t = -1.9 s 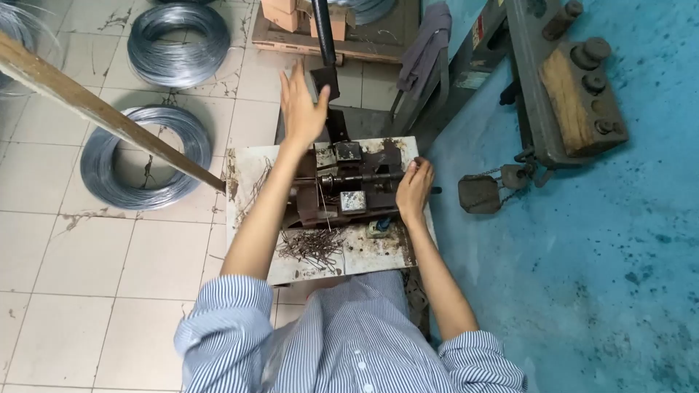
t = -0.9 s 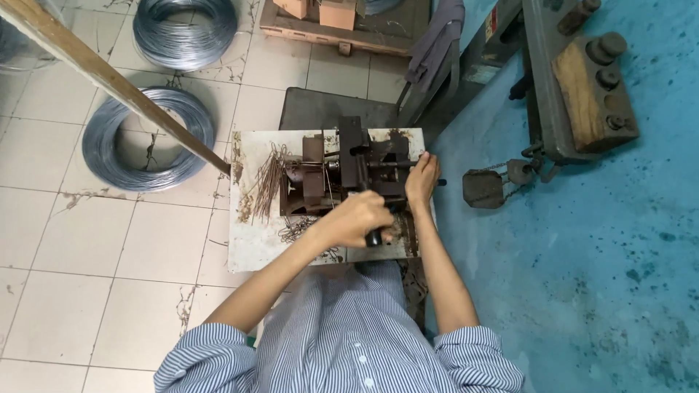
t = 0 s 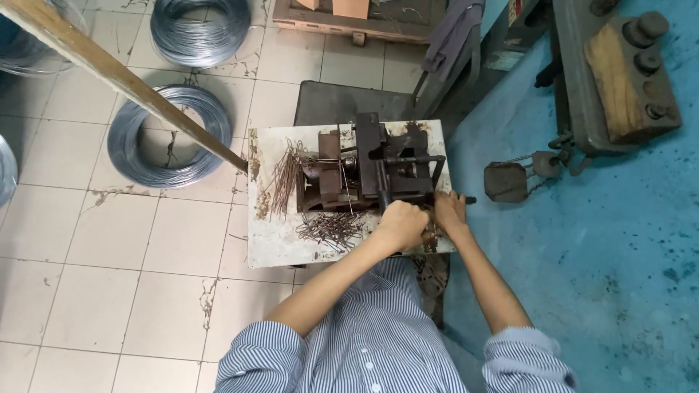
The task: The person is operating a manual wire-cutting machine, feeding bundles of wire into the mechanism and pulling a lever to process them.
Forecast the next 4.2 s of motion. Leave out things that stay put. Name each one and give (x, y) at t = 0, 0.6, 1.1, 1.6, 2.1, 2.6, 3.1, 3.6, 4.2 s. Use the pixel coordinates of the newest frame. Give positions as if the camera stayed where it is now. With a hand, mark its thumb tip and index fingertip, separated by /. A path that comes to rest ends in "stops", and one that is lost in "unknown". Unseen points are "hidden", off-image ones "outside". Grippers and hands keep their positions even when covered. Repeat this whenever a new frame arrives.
black crank handle with shaft: (438, 175) (457, 175) (453, 134) (436, 152) (436, 181) (465, 169) (458, 129) (435, 141) (441, 182)
left hand: (423, 236)/(414, 229) (415, 222)/(414, 225) (421, 224)/(419, 219) (431, 217)/(442, 179) (427, 208)/(426, 179) (432, 211)/(427, 192) (430, 212)/(426, 199) (426, 205)/(422, 195) (424, 203)/(419, 193)
right hand: (438, 201)/(436, 198) (484, 211)/(484, 196) (489, 87)/(493, 76) (449, 153)/(442, 127) (433, 223)/(437, 215) (493, 196)/(489, 182) (483, 107)/(498, 86) (440, 148)/(443, 114) (449, 221)/(447, 214)

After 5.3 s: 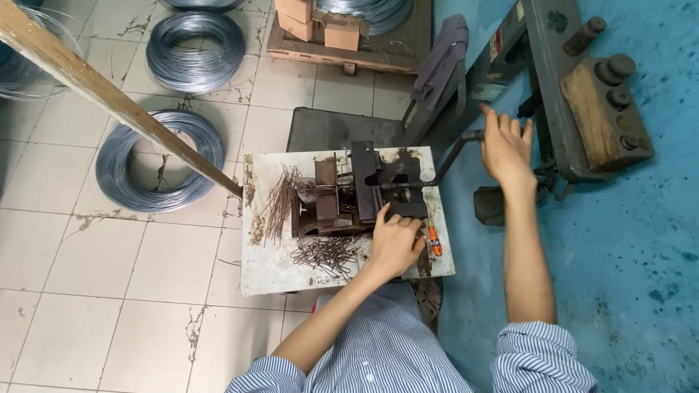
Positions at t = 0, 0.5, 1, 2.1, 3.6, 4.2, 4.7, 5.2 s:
black crank handle with shaft: (448, 162) (437, 152) (432, 186) (454, 191) (425, 176) (434, 206) (454, 196) (449, 161)
left hand: (425, 236)/(419, 227) (423, 235)/(418, 225) (422, 232)/(418, 222) (419, 235)/(420, 230) (412, 230)/(410, 224) (415, 227)/(412, 221) (421, 239)/(414, 224) (422, 244)/(415, 228)
right hand: (481, 143)/(483, 109) (446, 143)/(461, 106) (427, 191)/(426, 167) (495, 214)/(492, 202) (426, 169)/(424, 158) (438, 248)/(440, 239) (489, 222)/(483, 208) (482, 149)/(485, 137)

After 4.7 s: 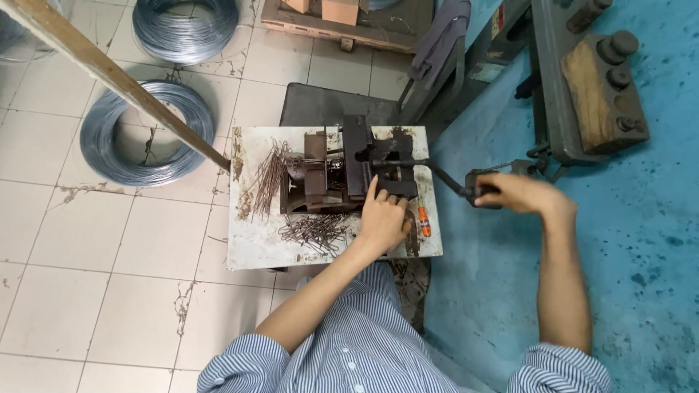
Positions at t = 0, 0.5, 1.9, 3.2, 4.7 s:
black crank handle with shaft: (444, 178) (441, 142) (421, 144) (422, 179) (433, 131)
right hand: (478, 204)/(473, 191) (476, 131)/(479, 118) (428, 149)/(433, 115) (428, 212)/(421, 198) (451, 103)/(458, 89)

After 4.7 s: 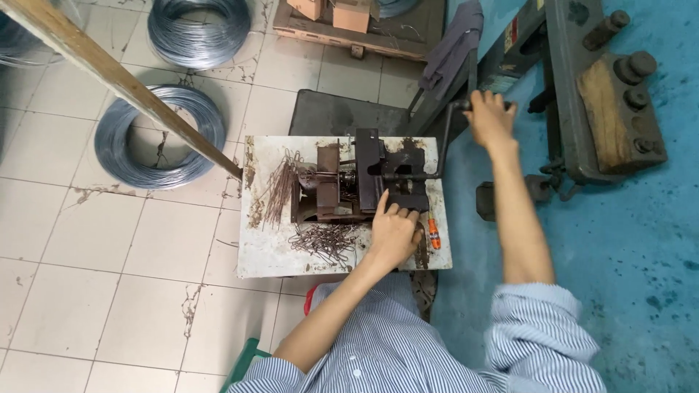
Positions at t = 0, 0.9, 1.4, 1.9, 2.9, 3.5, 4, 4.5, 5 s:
black clamp lever: (379, 192) (381, 190) (380, 198) (372, 87) (361, 64) stops
black crank handle with shaft: (444, 142) (436, 185) (435, 188) (437, 186) (438, 184) (438, 182) (437, 184) stops
left hand: (420, 231)/(414, 216) (408, 206)/(412, 199) (338, 168)/(336, 137) (331, 171)/(335, 136) (339, 176)/(341, 140) (340, 165)/(340, 139) (340, 164)/(341, 140) (340, 166)/(340, 140) (338, 160)/(341, 141)
right hand: (463, 114)/(471, 100) (442, 218)/(445, 202) (374, 243)/(381, 231) (369, 68)/(380, 53) (434, 146)/(430, 152) (459, 156)/(434, 173) (463, 158)/(433, 172) (469, 159)/(435, 172) (432, 160)/(428, 178)

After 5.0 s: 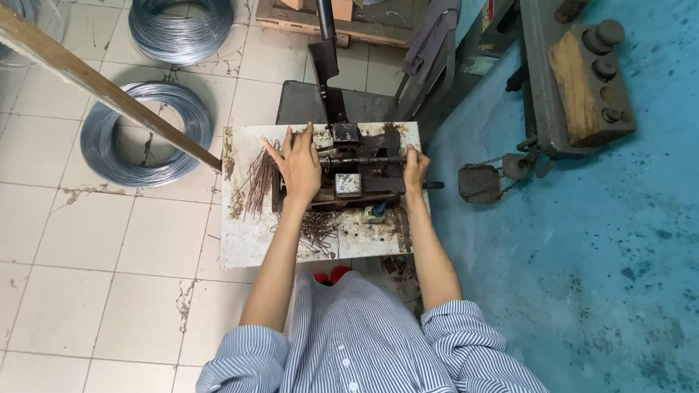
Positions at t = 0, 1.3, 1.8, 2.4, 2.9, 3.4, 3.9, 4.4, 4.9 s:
thin bent wire piece: hidden hidden hidden hidden hidden hidden (258, 175) (232, 130) (314, 147)
left hand: (311, 145)/(314, 126) (293, 161)/(298, 132) (303, 157)/(308, 140) (251, 198)/(245, 190) (255, 195)/(251, 191) (260, 182)/(258, 182) (260, 171)/(256, 168) (238, 137)/(231, 132) (311, 148)/(307, 146)
right hand: (412, 144)/(408, 163) (330, 159)/(327, 155) (325, 157)/(326, 157) (275, 186)/(269, 176) (265, 219)/(268, 198) (271, 214)/(270, 204) (274, 216)/(271, 208) (269, 179)/(264, 164) (321, 160)/(318, 155)

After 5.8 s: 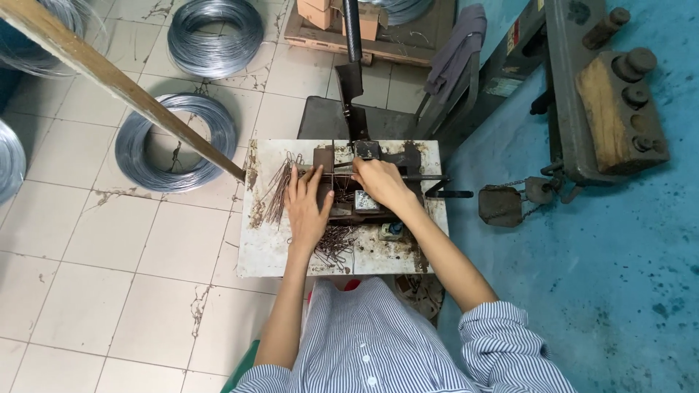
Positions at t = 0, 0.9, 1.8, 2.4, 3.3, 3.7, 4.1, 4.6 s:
left hand: (334, 190)/(321, 167) (334, 191)/(330, 170) (328, 189)/(331, 172) (338, 199)/(328, 172) (340, 199)/(340, 177) (341, 198)/(340, 177) (339, 197)/(331, 162) (339, 196)/(330, 164)
right hand: (355, 177)/(356, 174) (367, 177)/(370, 162) (339, 216)/(339, 212) (334, 238)/(339, 217) (444, 171)/(440, 178) (440, 168)/(434, 181) (438, 170)/(432, 177) (427, 169)/(430, 188)

